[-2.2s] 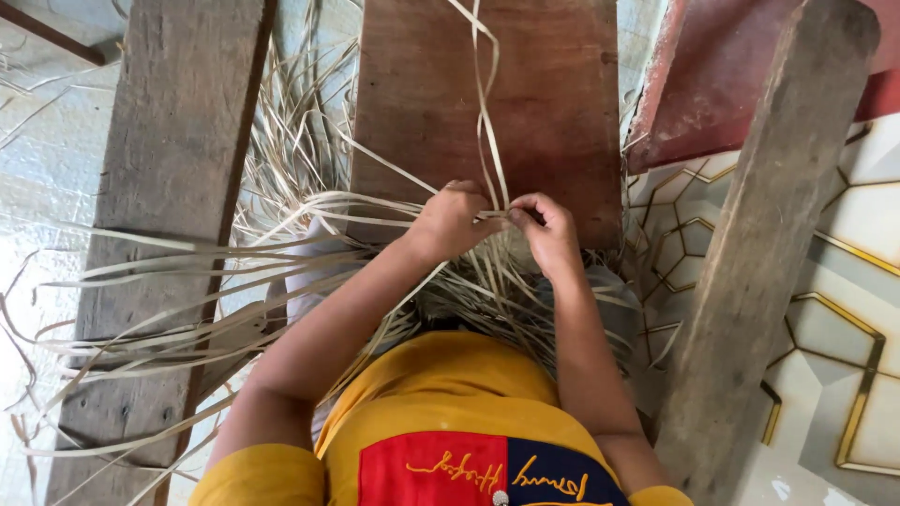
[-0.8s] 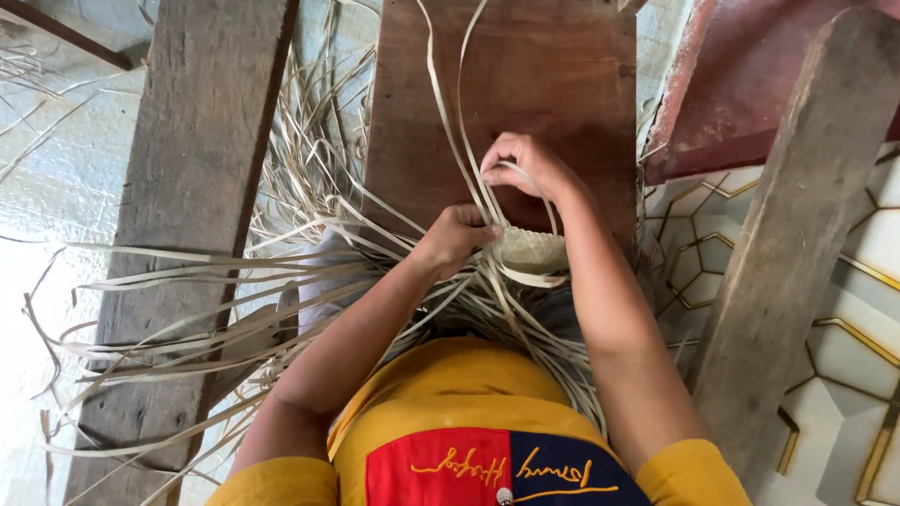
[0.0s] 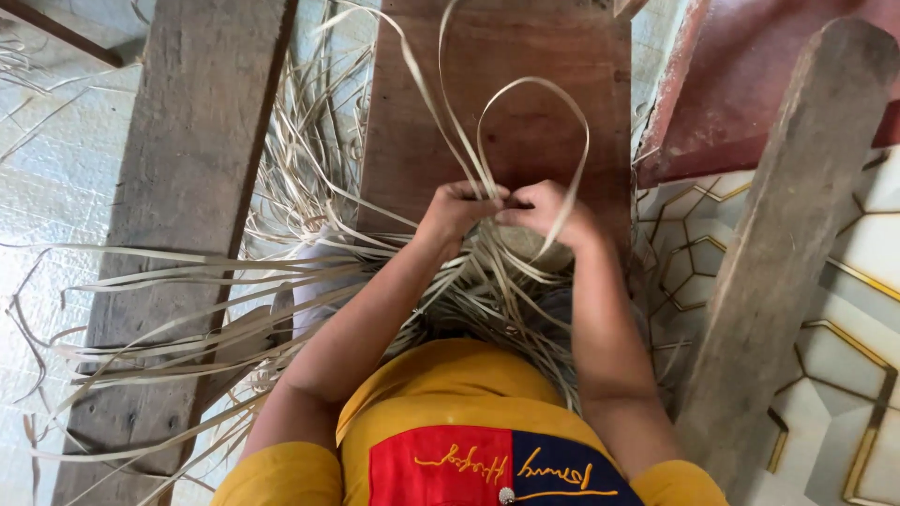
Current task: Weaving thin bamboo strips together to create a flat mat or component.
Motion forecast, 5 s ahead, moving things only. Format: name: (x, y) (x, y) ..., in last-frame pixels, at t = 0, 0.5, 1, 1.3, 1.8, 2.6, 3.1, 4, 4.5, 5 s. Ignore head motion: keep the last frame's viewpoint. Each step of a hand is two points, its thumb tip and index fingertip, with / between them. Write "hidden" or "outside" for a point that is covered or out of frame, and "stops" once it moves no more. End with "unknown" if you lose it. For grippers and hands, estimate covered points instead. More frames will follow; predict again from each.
partly woven bamboo strip mat: (512, 247) (506, 254) (515, 259) (508, 268) (512, 273) (497, 278) (500, 275) (484, 285) (511, 269) (489, 279)
left hand: (507, 202)/(504, 197) (431, 89)/(422, 85) (496, 235)/(495, 229) (477, 248)/(477, 251) (475, 254)/(473, 258) (478, 253)/(477, 252) (480, 255)/(482, 250) (483, 247)/(488, 245) (489, 245)/(495, 235) (489, 251)/(482, 247)
right hand: (495, 216)/(503, 217) (489, 233)/(503, 237) (507, 229)/(510, 233) (544, 229)/(546, 222) (559, 257)/(564, 241) (503, 246)/(511, 251) (504, 245)/(514, 248) (496, 280)/(507, 283) (545, 236)/(547, 244) (486, 245)/(487, 233)

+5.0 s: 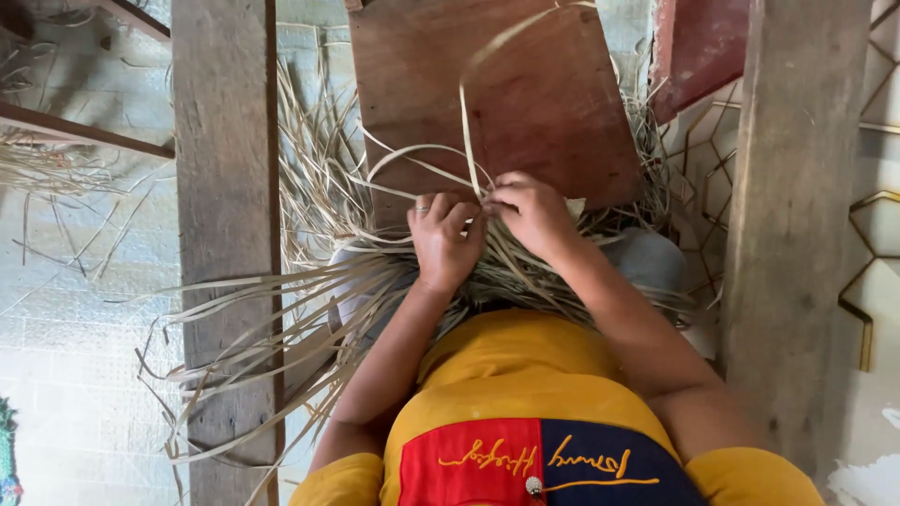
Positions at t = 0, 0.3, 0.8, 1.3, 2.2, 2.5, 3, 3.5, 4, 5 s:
partly woven bamboo strip mat: (498, 236) (492, 240) (497, 239) (500, 230) (524, 221) (525, 227) (523, 236) (519, 237) (524, 225) (516, 234)
left hand: (489, 209)/(481, 207) (484, 200)/(488, 192) (351, 45)/(334, 16) (485, 195)/(490, 180) (498, 201)/(495, 190) (514, 211)/(516, 210) (508, 213)/(511, 211) (503, 200)/(508, 197) (503, 208)/(499, 206) (505, 204)/(505, 205)
right hand: (489, 206)/(487, 195) (489, 210)/(495, 206) (505, 200)/(510, 217) (502, 201)/(504, 195) (514, 187)/(506, 175) (514, 188)/(508, 181) (505, 197)/(510, 193) (511, 215)/(514, 192) (484, 181)/(493, 179) (499, 187)/(503, 184)

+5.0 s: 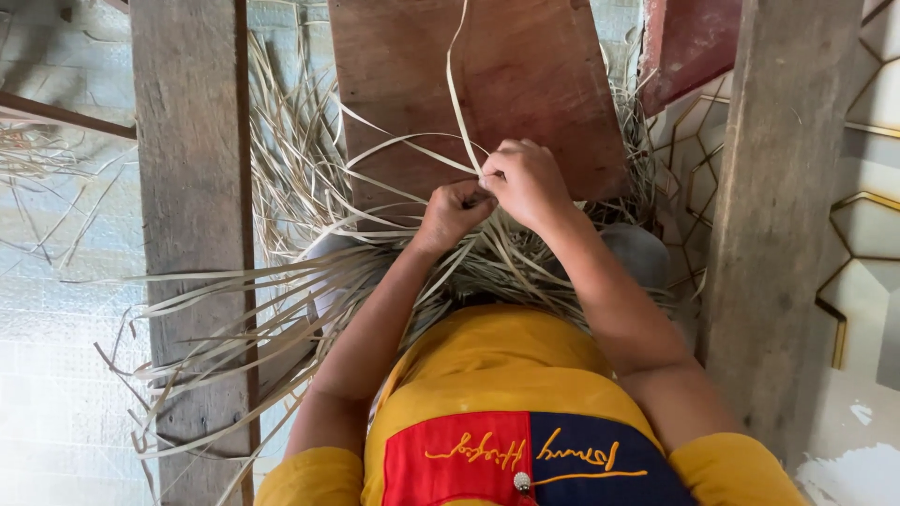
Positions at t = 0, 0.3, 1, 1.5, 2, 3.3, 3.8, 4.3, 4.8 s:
partly woven bamboo strip mat: (501, 228) (493, 231) (506, 227) (507, 226) (511, 215) (501, 212) (510, 208) (518, 211) (506, 209)
left hand: (490, 197)/(490, 198) (487, 193)/(494, 190) (493, 196)/(496, 189) (495, 199)/(493, 198) (493, 190)/(490, 196) (485, 180)/(483, 186) (490, 186)/(483, 194) (492, 180)/(472, 196) (478, 161)/(471, 161)
right hand: (485, 179)/(489, 177) (498, 215)/(501, 211) (507, 224)/(511, 225) (496, 201)/(503, 202) (497, 177)/(492, 170) (506, 193)/(511, 184) (471, 155)/(475, 151) (612, 61)/outside (522, 227)/(518, 224)

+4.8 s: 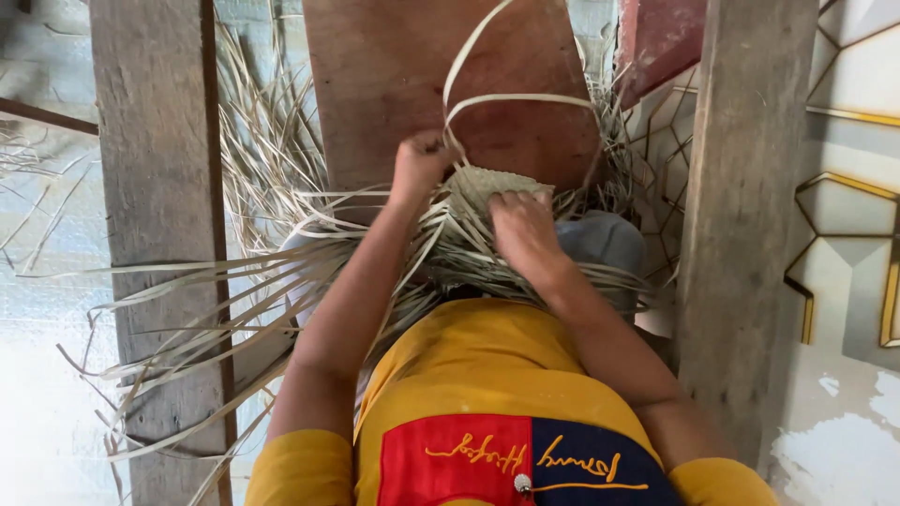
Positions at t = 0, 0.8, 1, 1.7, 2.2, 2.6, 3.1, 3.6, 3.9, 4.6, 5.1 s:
partly woven bamboo strip mat: (484, 197) (496, 202) (488, 208) (483, 210) (488, 213) (485, 212) (482, 210) (480, 213) (476, 205) (470, 220) (468, 221)
left hand: (454, 149)/(447, 149) (463, 190)/(466, 181) (459, 196)/(463, 188) (290, 181)/(284, 163) (442, 51)/(443, 52) (449, 189)/(452, 187) (390, 199)/(395, 194) (456, 184)/(467, 172) (468, 174)/(466, 169) (420, 53)/(422, 52) (460, 176)/(463, 168)
right hand: (500, 214)/(496, 212) (498, 169)/(498, 171) (487, 182)/(489, 178) (478, 187)/(481, 187) (476, 190)/(478, 192) (474, 193)/(479, 183) (476, 189)/(477, 184) (471, 190)/(468, 187) (475, 184)/(473, 182) (458, 203)/(464, 205) (456, 202)/(455, 191)

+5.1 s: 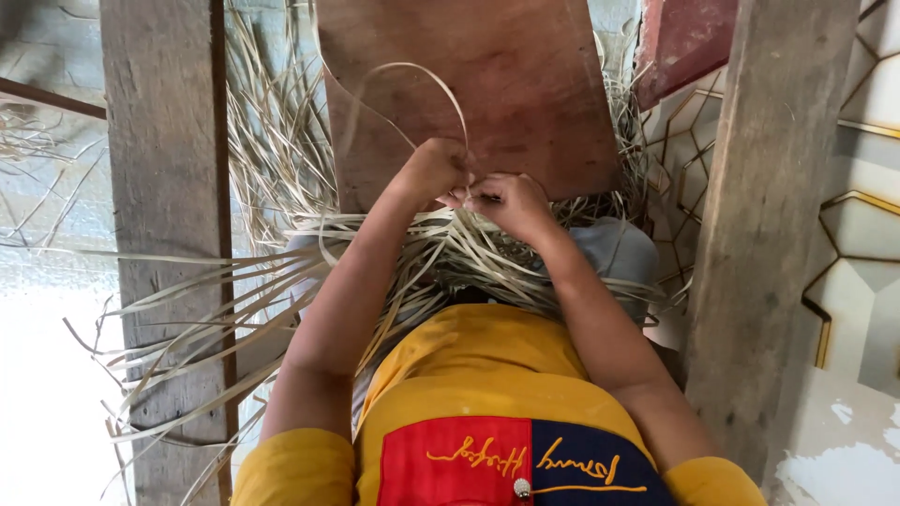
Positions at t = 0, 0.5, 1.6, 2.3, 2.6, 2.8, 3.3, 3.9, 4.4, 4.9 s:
partly woven bamboo strip mat: (478, 225) (478, 227) (478, 217) (479, 215) (481, 214) (479, 221) (491, 211) stops
left hand: (472, 179)/(475, 170) (475, 144)/(468, 144) (458, 190)/(464, 186) (462, 188)/(458, 184) (475, 240)/(473, 246) (465, 191)/(472, 188) (383, 172)/(382, 165) (435, 182)/(437, 169) (467, 184)/(472, 176) (406, 160)/(409, 156)
right hand: (466, 206)/(466, 195) (465, 209)/(469, 206) (469, 201)/(467, 193) (475, 189)/(472, 187) (474, 184)/(475, 183) (474, 185)/(478, 185) (488, 185)/(486, 182) stops

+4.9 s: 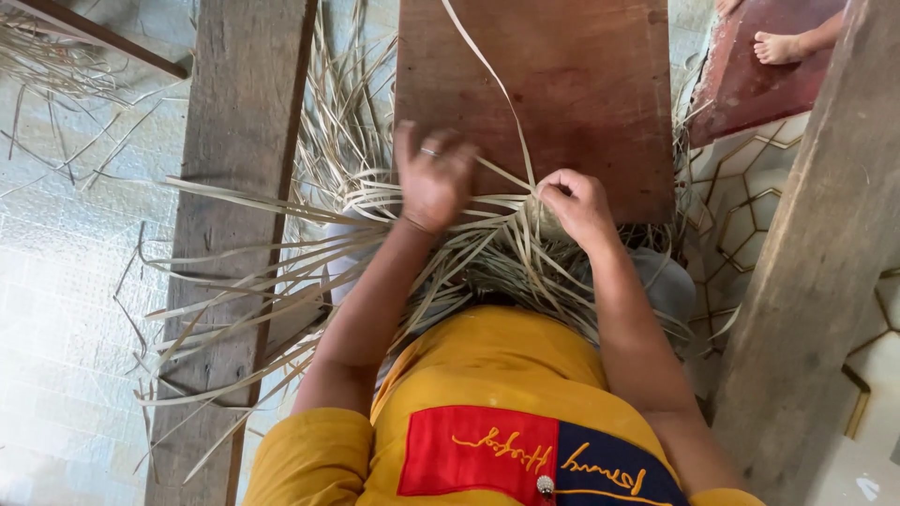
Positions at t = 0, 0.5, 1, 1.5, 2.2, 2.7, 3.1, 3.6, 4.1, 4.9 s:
left hand: (465, 154)/(468, 151) (420, 168)/(413, 145) (519, 190)/(518, 182) (526, 193)/(521, 192) (525, 196)/(517, 194) (524, 192)/(523, 182) (526, 189)/(525, 177) (522, 189)/(519, 165) (523, 196)/(527, 194) (416, 5)/(415, 30)
right hand: (540, 193)/(536, 190) (523, 188)/(521, 185) (534, 187)/(535, 182) (534, 188)/(536, 186) (535, 191)/(539, 194) (537, 200)/(538, 187) (537, 199)/(539, 188) (534, 186)/(533, 193) outside (522, 193)/(528, 203)

